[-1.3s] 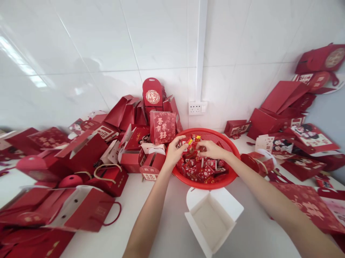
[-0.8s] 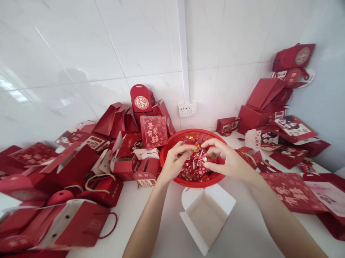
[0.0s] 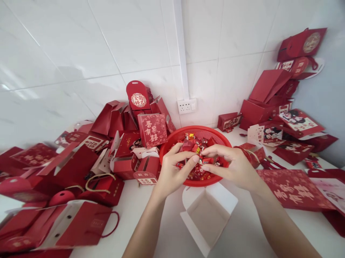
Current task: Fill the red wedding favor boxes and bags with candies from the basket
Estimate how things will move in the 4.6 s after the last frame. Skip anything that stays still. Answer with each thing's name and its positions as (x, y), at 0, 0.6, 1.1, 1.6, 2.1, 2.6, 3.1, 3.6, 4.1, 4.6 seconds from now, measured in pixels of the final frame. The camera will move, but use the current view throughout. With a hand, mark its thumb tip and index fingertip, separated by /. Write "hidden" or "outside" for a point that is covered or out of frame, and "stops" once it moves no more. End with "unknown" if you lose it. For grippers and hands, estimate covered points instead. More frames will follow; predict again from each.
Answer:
small red candy with white cartoon print: (205, 161) (203, 155) (205, 154) (204, 155) (208, 155) (207, 154) (208, 151) (208, 153) (207, 156) (201, 218)
left hand: (198, 156)/(201, 160) (193, 152)/(197, 155) (196, 154)/(201, 157) (196, 153)/(200, 155) (201, 155)/(204, 156) (199, 153)/(204, 160) (201, 154)/(205, 164) (201, 156)/(203, 165) (199, 155)/(202, 162) (188, 156)/(196, 157)
right hand: (202, 165)/(201, 157) (203, 160)/(204, 153) (205, 155)/(203, 152) (207, 153)/(205, 152) (210, 149)/(209, 151) (209, 148)/(208, 150) (207, 153)/(209, 146) (212, 155)/(208, 149) (209, 157)/(207, 150) (206, 170)/(203, 170)

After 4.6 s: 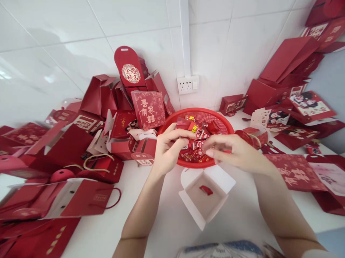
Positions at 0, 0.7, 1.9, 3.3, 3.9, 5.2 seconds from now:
red candy with yellow label: (194, 128) (208, 137) (208, 139) (208, 139) (206, 139) (211, 195)
dark red candy packet: (184, 125) (191, 140) hidden hidden hidden (192, 137)
left hand: (187, 138)/(196, 139) (200, 141)/(205, 138) (203, 138)/(199, 148) (207, 141)/(203, 150) (204, 140)/(200, 151) (203, 141)/(194, 114)
right hand: (206, 153)/(203, 153) (209, 138)/(213, 136) (215, 136)/(221, 139) (212, 135)/(215, 142) (211, 136)/(211, 140) (199, 147)/(205, 137)

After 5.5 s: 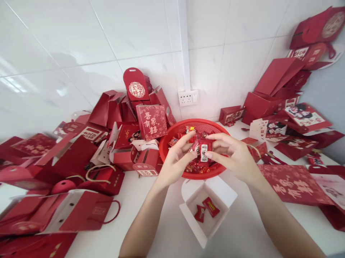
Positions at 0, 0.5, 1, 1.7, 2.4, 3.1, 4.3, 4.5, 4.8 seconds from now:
red candy with white rectangular label: (204, 152) (212, 158) (202, 214) stops
dark red candy packet: (196, 147) (197, 147) (198, 148) (202, 151) (208, 146) (208, 149) (212, 220) stops
left hand: (201, 150)/(197, 131) (195, 151)/(197, 135) (194, 151)/(196, 139) (201, 158)/(198, 135) (203, 153)/(207, 155) (201, 152)/(199, 164) (191, 148)/(185, 163) (192, 149)/(187, 162) (195, 154)/(193, 165)
right hand: (206, 153)/(206, 139) (213, 154)/(211, 146) (205, 157)/(206, 160) (210, 153)/(212, 143) (212, 148)/(218, 148) (214, 145)/(215, 150) (205, 179)/(203, 180) (209, 173)/(208, 176) (218, 185)/(221, 179)

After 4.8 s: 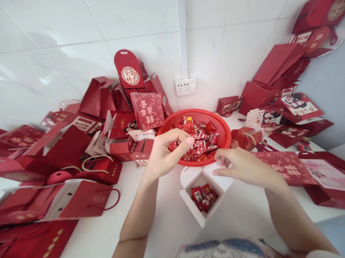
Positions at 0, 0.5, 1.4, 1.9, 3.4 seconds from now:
red favor box with white interior: (205, 194) (213, 202) (213, 197) (211, 203) (197, 190)
left hand: (193, 139)/(191, 151) (200, 157)/(198, 163) (201, 193)/(195, 173) (200, 196)/(196, 181) (195, 194)/(195, 182)
right hand: (214, 171)/(217, 165) (226, 209)/(225, 200) (223, 215)/(213, 188) (217, 206)/(211, 191) (201, 200)/(198, 176)

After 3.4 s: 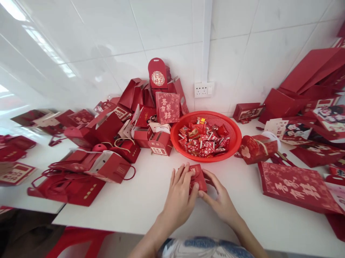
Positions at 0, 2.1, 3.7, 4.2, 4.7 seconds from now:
right hand: (198, 189)/(200, 170) (204, 187)/(205, 172) (202, 193)/(199, 173) (202, 193)/(200, 172) (230, 183)/(226, 169)

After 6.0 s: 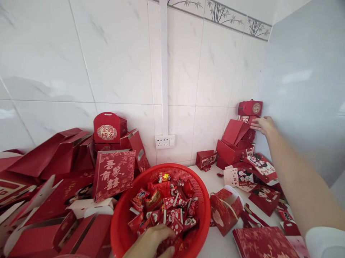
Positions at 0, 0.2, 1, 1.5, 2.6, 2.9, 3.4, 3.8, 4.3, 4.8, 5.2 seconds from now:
red favor box with double-happiness label and cord handles: (249, 121) (254, 123) (293, 138) (262, 229) outside outside outside outside outside outside outside

